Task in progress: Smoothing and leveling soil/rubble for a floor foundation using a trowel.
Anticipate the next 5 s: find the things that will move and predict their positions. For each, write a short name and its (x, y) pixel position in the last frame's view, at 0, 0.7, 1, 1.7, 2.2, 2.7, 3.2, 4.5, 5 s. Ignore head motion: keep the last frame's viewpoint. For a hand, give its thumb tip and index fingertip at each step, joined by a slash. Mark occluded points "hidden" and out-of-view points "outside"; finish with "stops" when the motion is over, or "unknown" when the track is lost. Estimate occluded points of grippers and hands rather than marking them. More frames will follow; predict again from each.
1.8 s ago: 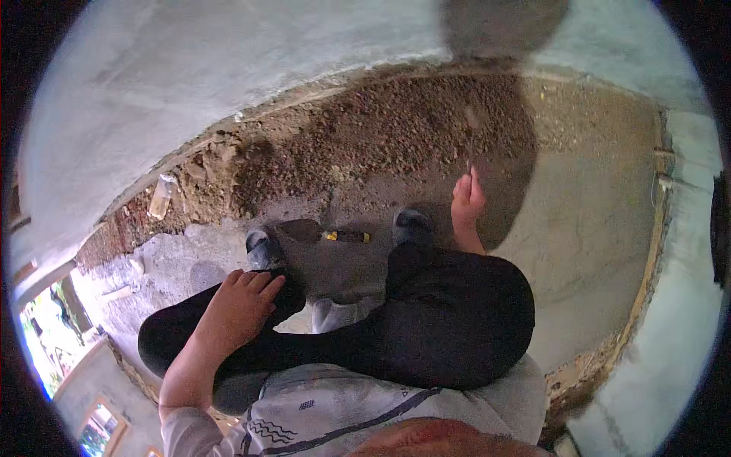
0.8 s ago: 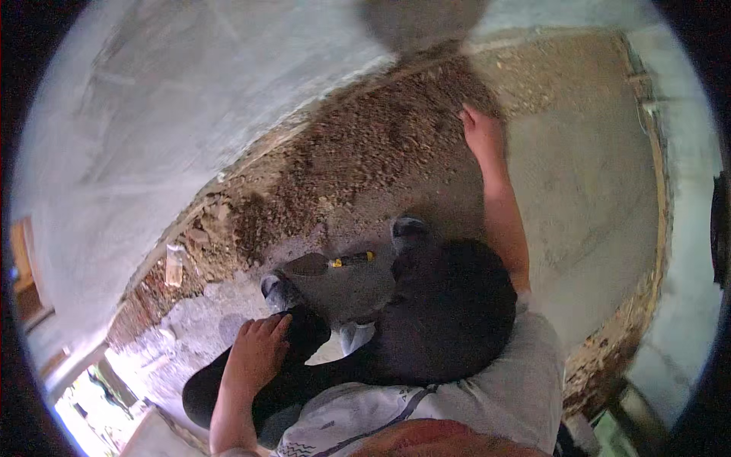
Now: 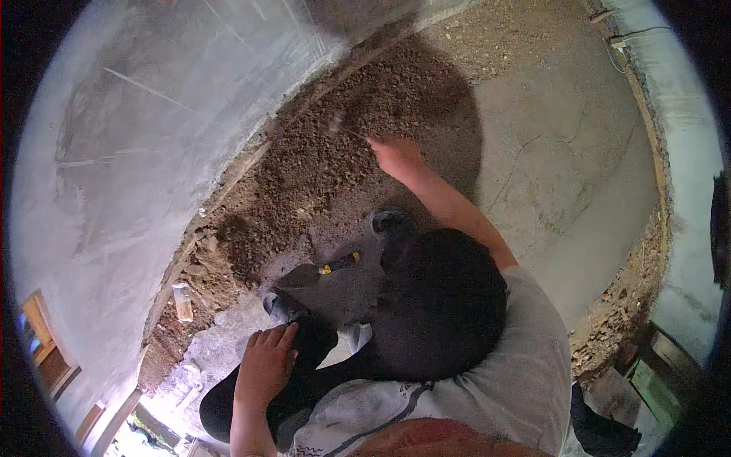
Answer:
trowel with yellow and black handle: (320, 271) (320, 271) (320, 271) (320, 271) (320, 271) (320, 271) (320, 271) (257, 258) (270, 239)
hammer with orange handle: (359, 136) (412, 123) (403, 131) (416, 123) (367, 155) (333, 156) (343, 190) (318, 225) (318, 225)
left hand: (295, 354)/(293, 326) (293, 355)/(290, 328) (288, 354)/(285, 327) (292, 350)/(288, 325) (297, 362)/(292, 335) (235, 419)/(212, 403) (232, 327)/(229, 315) (291, 303)/(287, 298) (290, 304)/(287, 300)
right hand: (379, 152)/(370, 139) (418, 134)/(419, 128) (410, 153)/(413, 146) (425, 140)/(427, 136) (381, 166)/(384, 156) (367, 147)/(368, 136) (398, 136)/(388, 128) (272, 271)/(274, 252) (281, 237)/(280, 230)

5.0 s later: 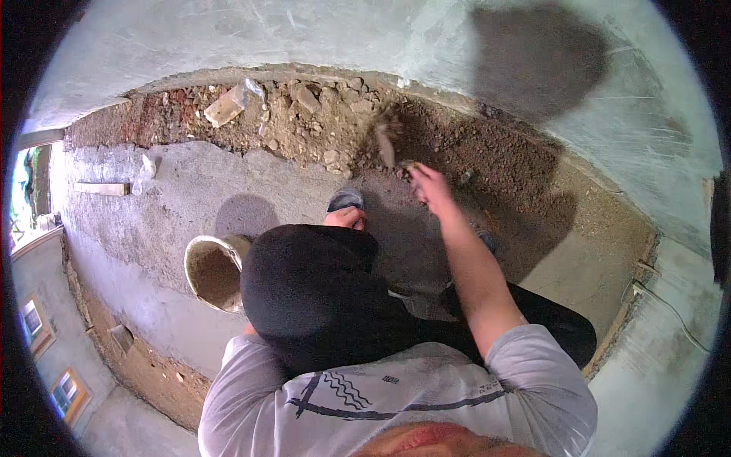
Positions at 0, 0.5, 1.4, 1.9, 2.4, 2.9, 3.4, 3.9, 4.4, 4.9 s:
trowel with yellow and black handle: (395, 160) (354, 168) (382, 177) (457, 168) (462, 168) (362, 179) (379, 159) (455, 167) (465, 149) (425, 155)
right hand: (416, 172)/(413, 166) (362, 181)/(362, 165) (392, 189)/(390, 173) (471, 179)/(470, 167) (475, 183)/(473, 171) (384, 186)/(379, 174) (402, 169)/(401, 157) (457, 180)/(464, 166) (457, 170)/(469, 155) (428, 171)/(439, 153)

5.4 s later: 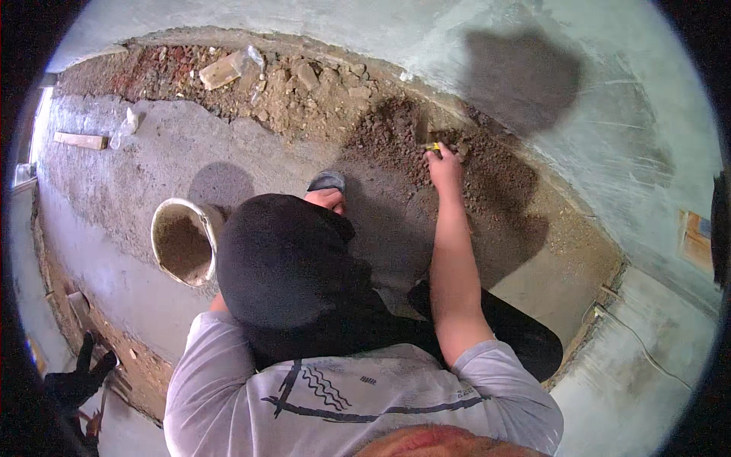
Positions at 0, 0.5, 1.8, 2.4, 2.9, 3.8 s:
trowel with yellow and black handle: (427, 144) (430, 150) (369, 147) stops
hammer with orange handle: (466, 212) (466, 212) (473, 211) (478, 240) (471, 224) (462, 202)
left hand: (344, 206)/(343, 201) (340, 207)/(338, 204) (333, 192)/(335, 190) (431, 126)/(437, 94) (638, 131)/(611, 152) (388, 159)/(393, 127)
right hand: (429, 153)/(438, 145) (420, 166)/(434, 154) (464, 210)/(467, 209) (493, 137)/(485, 119) (515, 175)/(525, 163) (454, 221)/(463, 216)

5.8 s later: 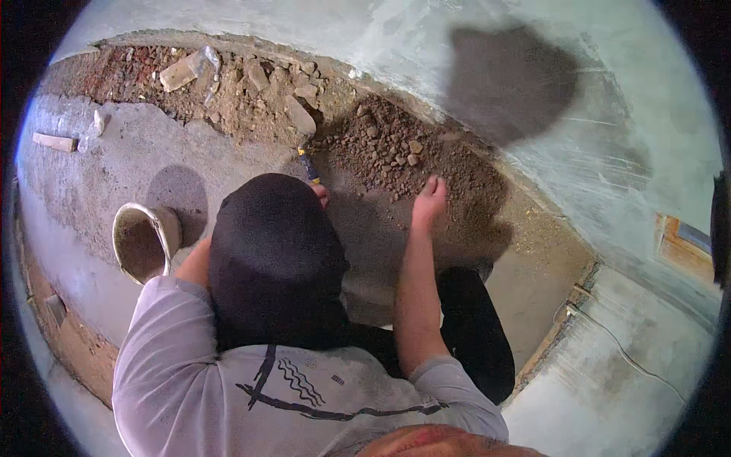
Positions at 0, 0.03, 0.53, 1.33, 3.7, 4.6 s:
hammer with orange handle: (424, 169) (431, 169) (437, 167) (464, 180) (441, 190) (472, 192)
right hand: (427, 182)/(432, 182) (434, 181)/(440, 180) (443, 178)/(448, 177) (453, 192)/(450, 191) (435, 202)/(443, 201) (456, 202)/(466, 198)

